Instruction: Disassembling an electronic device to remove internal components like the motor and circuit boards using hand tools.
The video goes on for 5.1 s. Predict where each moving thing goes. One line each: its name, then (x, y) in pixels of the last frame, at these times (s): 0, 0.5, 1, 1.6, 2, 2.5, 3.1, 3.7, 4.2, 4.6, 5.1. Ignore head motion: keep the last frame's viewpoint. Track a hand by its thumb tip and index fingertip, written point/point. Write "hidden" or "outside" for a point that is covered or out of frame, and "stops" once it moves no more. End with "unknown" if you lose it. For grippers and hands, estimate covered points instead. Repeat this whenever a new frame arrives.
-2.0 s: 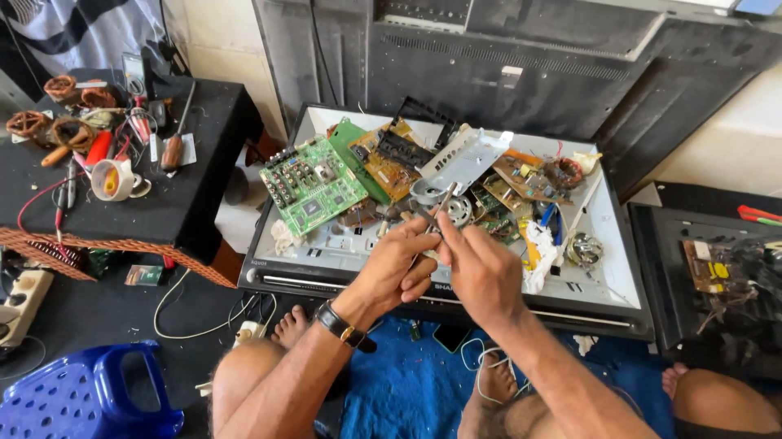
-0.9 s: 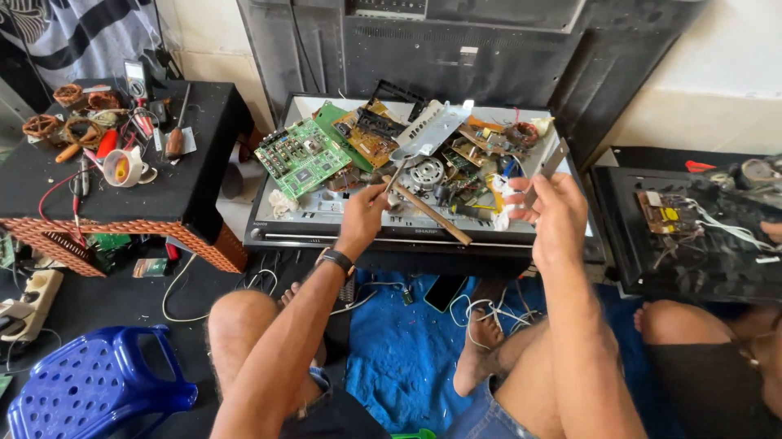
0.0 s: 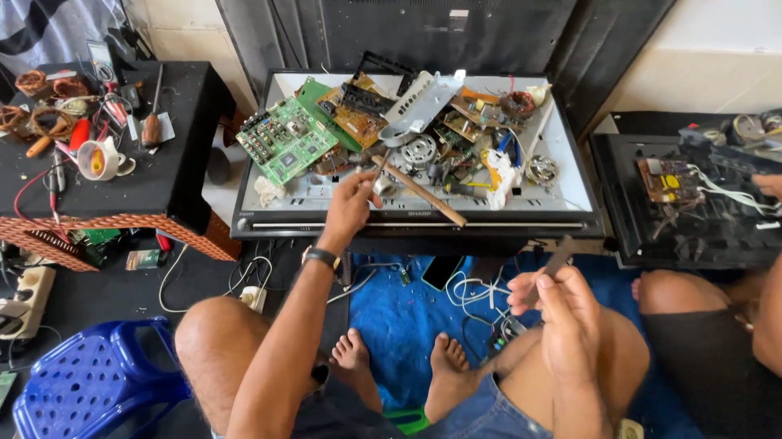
thin metal rod: (379, 168) (402, 154) (399, 142) (403, 145) (399, 150) (400, 151) (401, 155) stops
flat metal file: (551, 267) (441, 135) (411, 125) (417, 131) (408, 142) (412, 147) (404, 156) (414, 145) (414, 147) (412, 149) (421, 143)
left hand: (370, 186)/(377, 175) (395, 174)/(401, 162) (394, 159)/(397, 148) (397, 157)/(401, 147) (395, 158)/(400, 149) (394, 160)/(399, 154) (395, 165)/(401, 157) stops
right hand: (542, 281)/(532, 277) (446, 150)/(439, 155) (418, 131)/(417, 144) (420, 138)/(419, 150) (414, 144)/(416, 154) (412, 153)/(411, 162) (412, 157)/(413, 163) (412, 157)/(414, 163) (415, 154)/(417, 161) (413, 157)/(415, 164) (421, 152)/(418, 157)

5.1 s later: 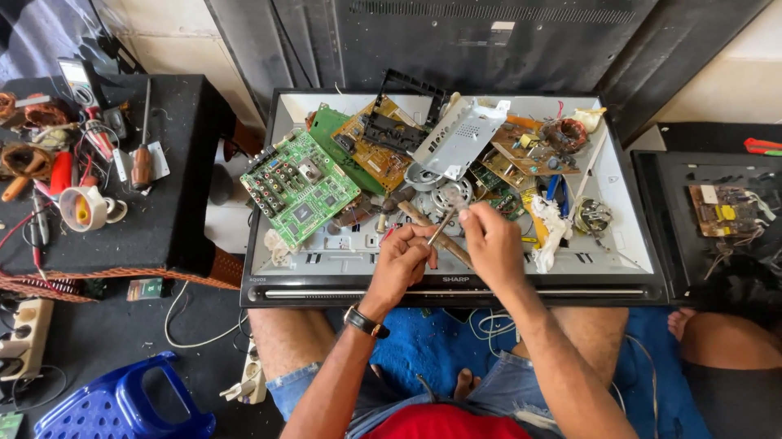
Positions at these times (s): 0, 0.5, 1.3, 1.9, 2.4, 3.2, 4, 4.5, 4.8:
flat metal file: (461, 206) (454, 211) (442, 223) (452, 214) (445, 221) (428, 231) (431, 232) (429, 230) (446, 210)
right hand: (460, 219)/(456, 224) (457, 219)/(458, 227) (450, 224)/(452, 230) (454, 222)/(456, 229) (455, 226)/(456, 231) (447, 234)/(447, 240) (445, 232)/(446, 238) (442, 232)/(446, 243) (450, 224)/(453, 233)

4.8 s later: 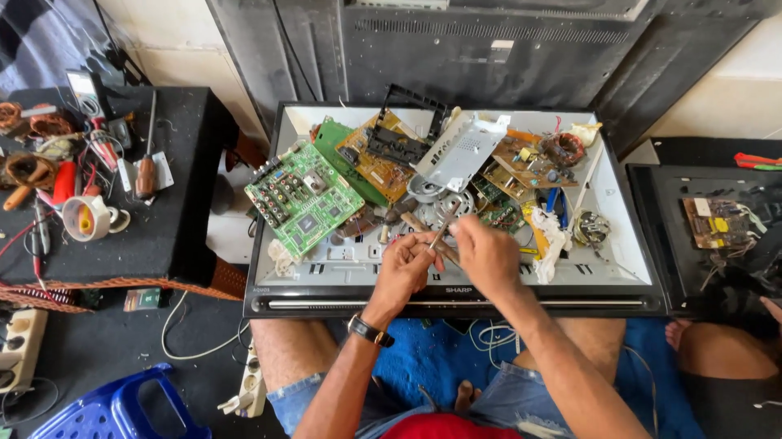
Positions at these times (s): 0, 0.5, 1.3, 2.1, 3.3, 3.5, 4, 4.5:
flat metal file: (447, 221) (444, 228) (448, 221) (452, 218) (440, 231) (430, 236) stops

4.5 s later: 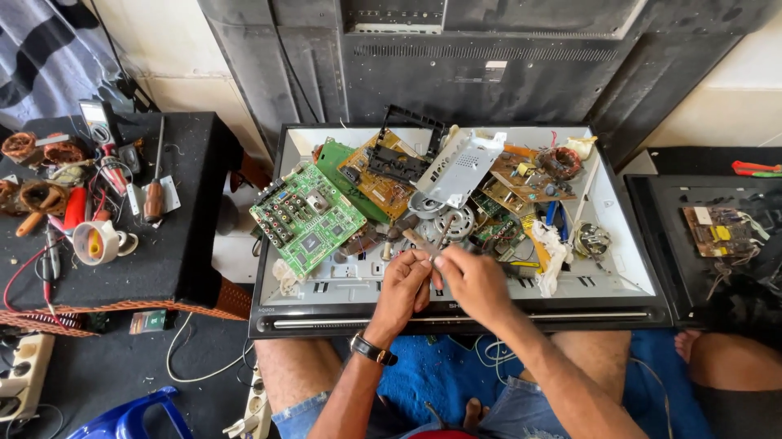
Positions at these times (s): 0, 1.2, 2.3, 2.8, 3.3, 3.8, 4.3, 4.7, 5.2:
thin metal rod: (442, 240) (439, 251) (440, 247) (440, 255) (440, 254) (439, 255) (441, 256) (447, 246) (446, 246)
flat metal file: (428, 249) (457, 227) (433, 249) (447, 247) (449, 243) (447, 247) (448, 241) (432, 252) (431, 252)
left hand: (426, 263)/(434, 260) (430, 264)/(437, 260) (432, 266)/(436, 261) (439, 272)/(437, 262) stops
right hand: (446, 257)/(443, 262) (458, 241)/(457, 252) (447, 257)/(444, 267) (456, 253)/(453, 261) (458, 251)/(456, 259) (457, 255)/(456, 266) (453, 253)/(454, 262) (449, 261)/(449, 266) (449, 258)/(448, 265)

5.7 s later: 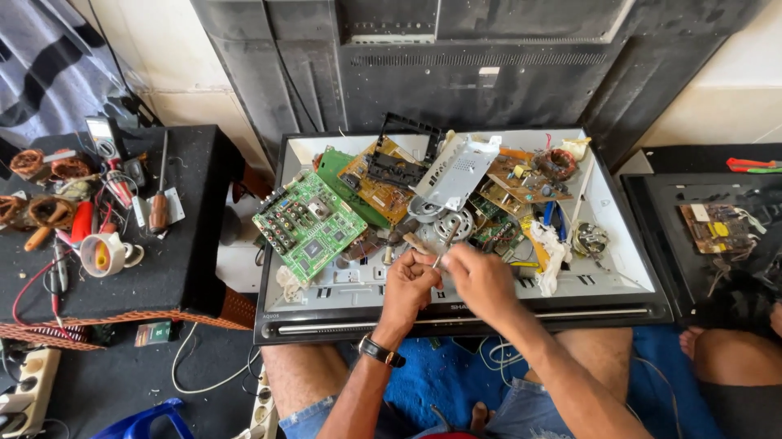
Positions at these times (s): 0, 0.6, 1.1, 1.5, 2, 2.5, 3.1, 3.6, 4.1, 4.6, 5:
flat metal file: (437, 251) (429, 258) (439, 251) (439, 244) (428, 253) (430, 252) (427, 253) (427, 253) (435, 245) (446, 233) (428, 253)
right hand: (451, 257)/(450, 261) (448, 267)/(446, 268) (453, 258)/(451, 261) (451, 256)/(451, 260) (445, 263)/(445, 267) (447, 260)/(446, 262) (448, 261)/(444, 267) (442, 262)/(443, 266) (448, 254)/(447, 257) (452, 246)/(451, 255) (441, 265)/(440, 275)

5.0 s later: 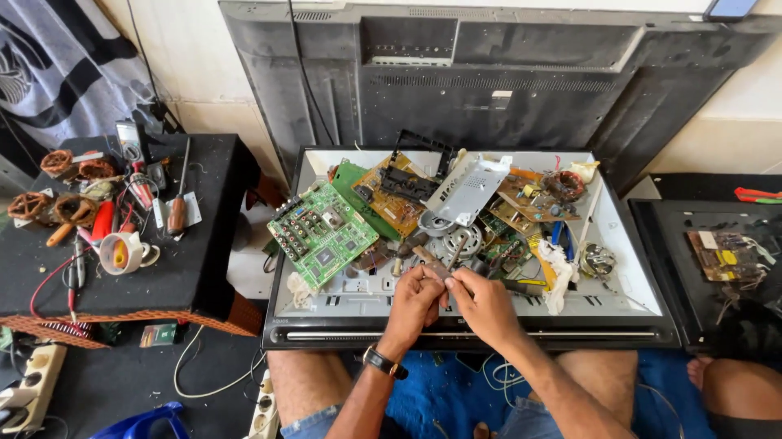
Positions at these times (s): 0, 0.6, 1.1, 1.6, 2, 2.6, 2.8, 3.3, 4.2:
thin metal rod: (453, 261) (447, 270) (449, 271) (452, 271) (450, 272) (445, 279) stops
flat metal file: (439, 270) (458, 252) (446, 265) (443, 269) (463, 251) (442, 270) (459, 255) (462, 250) (456, 250)
right hand: (450, 282)/(449, 292) (460, 271)/(458, 275) (458, 275)/(456, 279) (460, 275)/(458, 280) (467, 264)/(465, 270) (456, 277)/(455, 283) (461, 268)/(461, 277) stops

